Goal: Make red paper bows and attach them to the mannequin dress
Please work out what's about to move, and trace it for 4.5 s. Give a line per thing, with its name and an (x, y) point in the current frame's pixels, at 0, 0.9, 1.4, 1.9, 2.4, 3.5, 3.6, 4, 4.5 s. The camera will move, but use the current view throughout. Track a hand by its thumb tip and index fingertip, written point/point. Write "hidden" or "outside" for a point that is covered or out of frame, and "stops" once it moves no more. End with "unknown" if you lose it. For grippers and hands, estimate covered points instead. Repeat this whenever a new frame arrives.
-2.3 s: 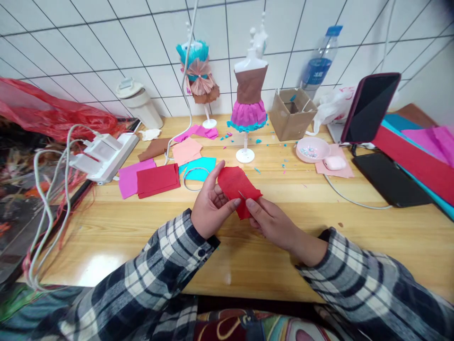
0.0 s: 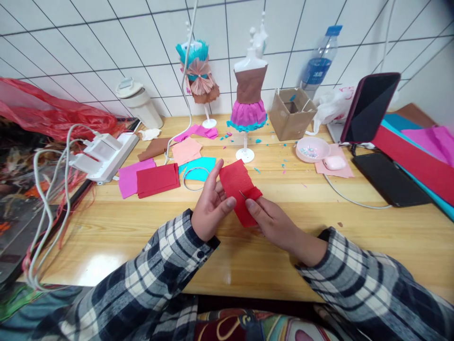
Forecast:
red crepe paper piece: (239, 190) (244, 199) (243, 200) (240, 194) stops

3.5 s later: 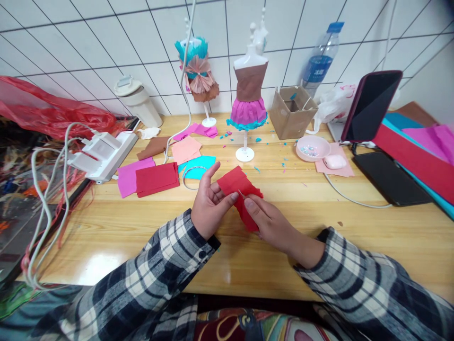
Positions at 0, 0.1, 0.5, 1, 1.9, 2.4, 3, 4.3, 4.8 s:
red crepe paper piece: (240, 193) (240, 193) (241, 194) (241, 195) (242, 195) (242, 196) (243, 200) (245, 204) (245, 205)
left hand: (240, 195)/(219, 163) (241, 196)/(220, 164) (242, 197)/(223, 165) (237, 194)/(223, 166) (240, 196)/(224, 168) (236, 193)/(223, 167) (242, 196)/(226, 169) stops

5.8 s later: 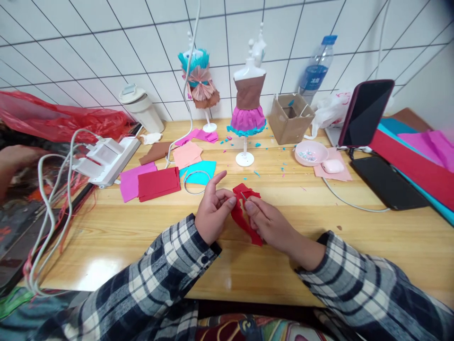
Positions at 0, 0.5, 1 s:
red crepe paper piece: (242, 210) (239, 195) (239, 195)
black-handled thread snips: (245, 202) (265, 185) (261, 182)
left hand: (237, 198)/(225, 173) (230, 179)/(224, 157) (222, 252)/(229, 232)
right hand: (247, 201)/(251, 217) (260, 191)/(260, 183) (257, 189)/(252, 179)

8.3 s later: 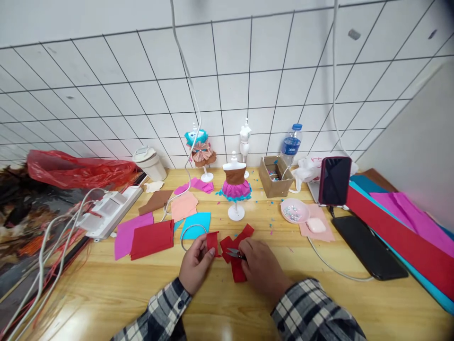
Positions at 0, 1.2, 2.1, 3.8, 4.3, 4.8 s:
red crepe paper piece: (212, 243) (199, 240) (185, 250) (207, 247) (205, 247) (222, 258)
black-handled thread snips: (236, 254) (245, 252) (228, 251) (243, 237) stops
red crepe paper scraps: (237, 254) (228, 248) (220, 251) (219, 244) stops
silver metal ring: (194, 238) (194, 238) (199, 235) (205, 240) stops
left hand: (214, 249)/(214, 236) (199, 236)/(200, 219) (191, 252)/(195, 242) (207, 252)/(205, 234) (208, 251)/(205, 233) (224, 267)/(221, 231)
right hand: (246, 259)/(241, 258) (239, 253)/(244, 258) (225, 258)/(227, 246) unknown

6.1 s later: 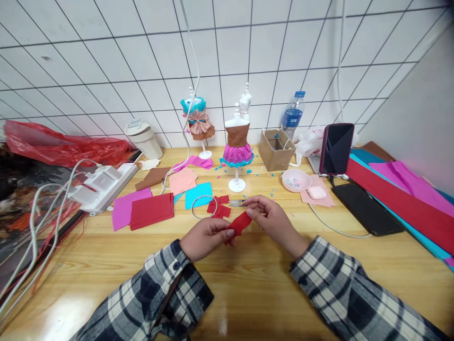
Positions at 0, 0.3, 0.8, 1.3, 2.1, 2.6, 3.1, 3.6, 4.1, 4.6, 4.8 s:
red crepe paper piece: (239, 224) (225, 223) (226, 217) (233, 226) (234, 227) (235, 227) (236, 228) (236, 230) stops
black-handled thread snips: (240, 203) (244, 209) (250, 223) (245, 234) (242, 236) (241, 237) (242, 237) (241, 237) (242, 236) (246, 239) (250, 243)
left hand: (238, 232)/(238, 241) (230, 226)/(234, 221) (230, 223)/(232, 213) (236, 231)/(238, 213) (238, 232)/(236, 212) (238, 233)/(237, 210) (241, 236)/(239, 212) (242, 237)/(241, 212) (241, 237)/(245, 228) (241, 237)/(245, 235) (239, 234)/(245, 232)
right hand: (246, 211)/(242, 205) (252, 213)/(249, 212) (255, 219)/(253, 231) (245, 228)/(244, 247) (244, 231)/(244, 248) (243, 233)/(243, 250) (244, 232)/(243, 252) (242, 235)/(242, 254) (245, 231)/(247, 248) (245, 228)/(246, 250) (245, 226)/(242, 246)

